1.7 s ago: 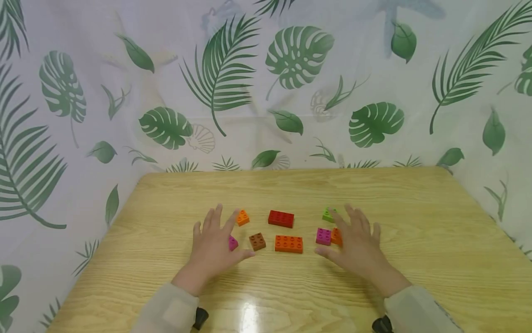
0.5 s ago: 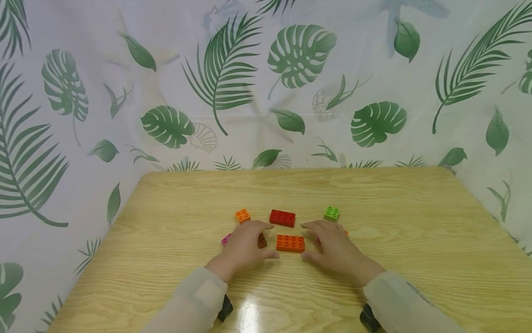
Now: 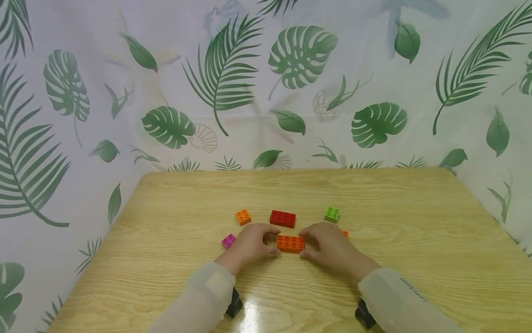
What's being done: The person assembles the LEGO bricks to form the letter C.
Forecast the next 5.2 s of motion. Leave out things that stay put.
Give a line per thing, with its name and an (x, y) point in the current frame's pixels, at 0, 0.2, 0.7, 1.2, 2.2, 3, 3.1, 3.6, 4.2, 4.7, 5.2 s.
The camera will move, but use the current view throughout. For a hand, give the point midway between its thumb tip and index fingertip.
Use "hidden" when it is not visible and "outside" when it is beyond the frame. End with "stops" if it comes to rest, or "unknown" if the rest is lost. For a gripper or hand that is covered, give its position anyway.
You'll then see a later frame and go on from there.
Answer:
long orange brick: (290, 243) (291, 244) (291, 244) (292, 253) (291, 269) (292, 268) (292, 268) (291, 268) hidden hidden hidden
left hand: (288, 235) (288, 235) (289, 235) (288, 245) (288, 259) (288, 259) unknown
right hand: (305, 238) (304, 238) (304, 238) (305, 246) (305, 261) (308, 255) (309, 251) (325, 234) (339, 228) (343, 230) (347, 227)

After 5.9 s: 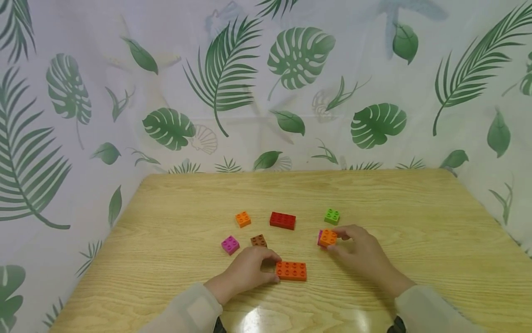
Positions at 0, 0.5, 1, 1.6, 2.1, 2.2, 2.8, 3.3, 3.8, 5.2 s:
small orange square brick: (328, 238) (315, 248) (309, 258) (307, 263) stops
magenta square brick: (230, 245) (230, 245) (230, 245) (230, 245) (230, 245) (230, 245) (230, 245) (230, 245) (230, 245) (260, 253)
right hand: (333, 233) (320, 244) (314, 252) (312, 256) stops

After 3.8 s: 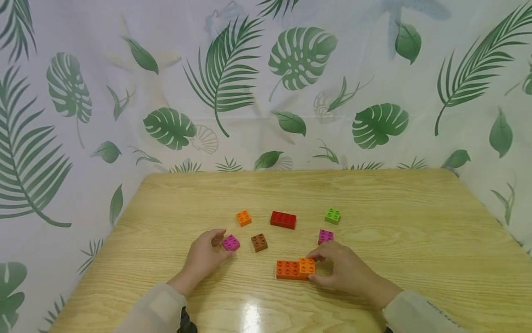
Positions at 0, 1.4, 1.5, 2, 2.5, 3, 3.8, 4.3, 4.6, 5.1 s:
magenta square brick: (231, 243) (261, 254) (264, 255) (273, 262) (276, 264) stops
left hand: (242, 235) (271, 247) (274, 249) (283, 255) stops

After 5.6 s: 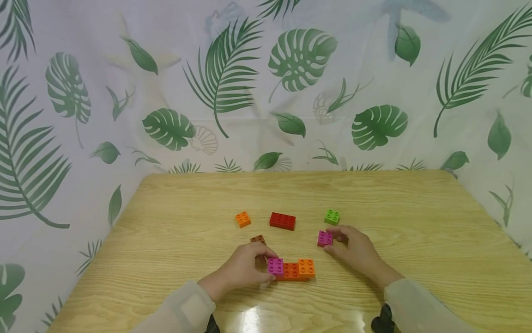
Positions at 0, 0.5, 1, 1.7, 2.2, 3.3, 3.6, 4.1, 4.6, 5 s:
magenta square brick: (325, 239) (324, 235) (310, 241) (288, 254) (276, 261) stops
left hand: (284, 259) (284, 259) (284, 260) (284, 259) (284, 260) (285, 260) (284, 259) (272, 245) (267, 236) (268, 237)
right hand: (329, 232) (327, 229) (315, 236) (294, 248) (283, 255) stops

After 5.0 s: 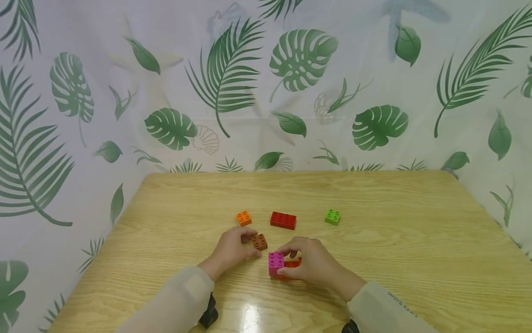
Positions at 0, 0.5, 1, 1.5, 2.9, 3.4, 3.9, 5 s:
brown square brick: (259, 242) (259, 240) (267, 245) (275, 254) (276, 256) (275, 256) (275, 256) (276, 264)
left hand: (269, 236) (268, 235) (276, 240) (283, 249) (283, 251) (282, 251) (282, 252) (255, 215)

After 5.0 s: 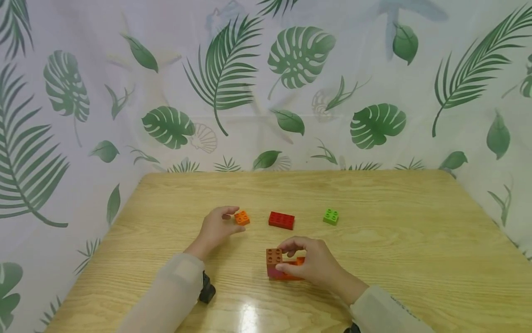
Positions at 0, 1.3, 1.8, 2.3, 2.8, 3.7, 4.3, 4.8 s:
small orange square brick: (242, 217) (244, 217) (254, 231) (268, 245) stops
left hand: (253, 214) (256, 213) (265, 225) (277, 240) stops
right hand: (284, 250) (281, 245) (281, 245) (281, 246) (282, 246) (282, 246) (289, 240) (291, 218)

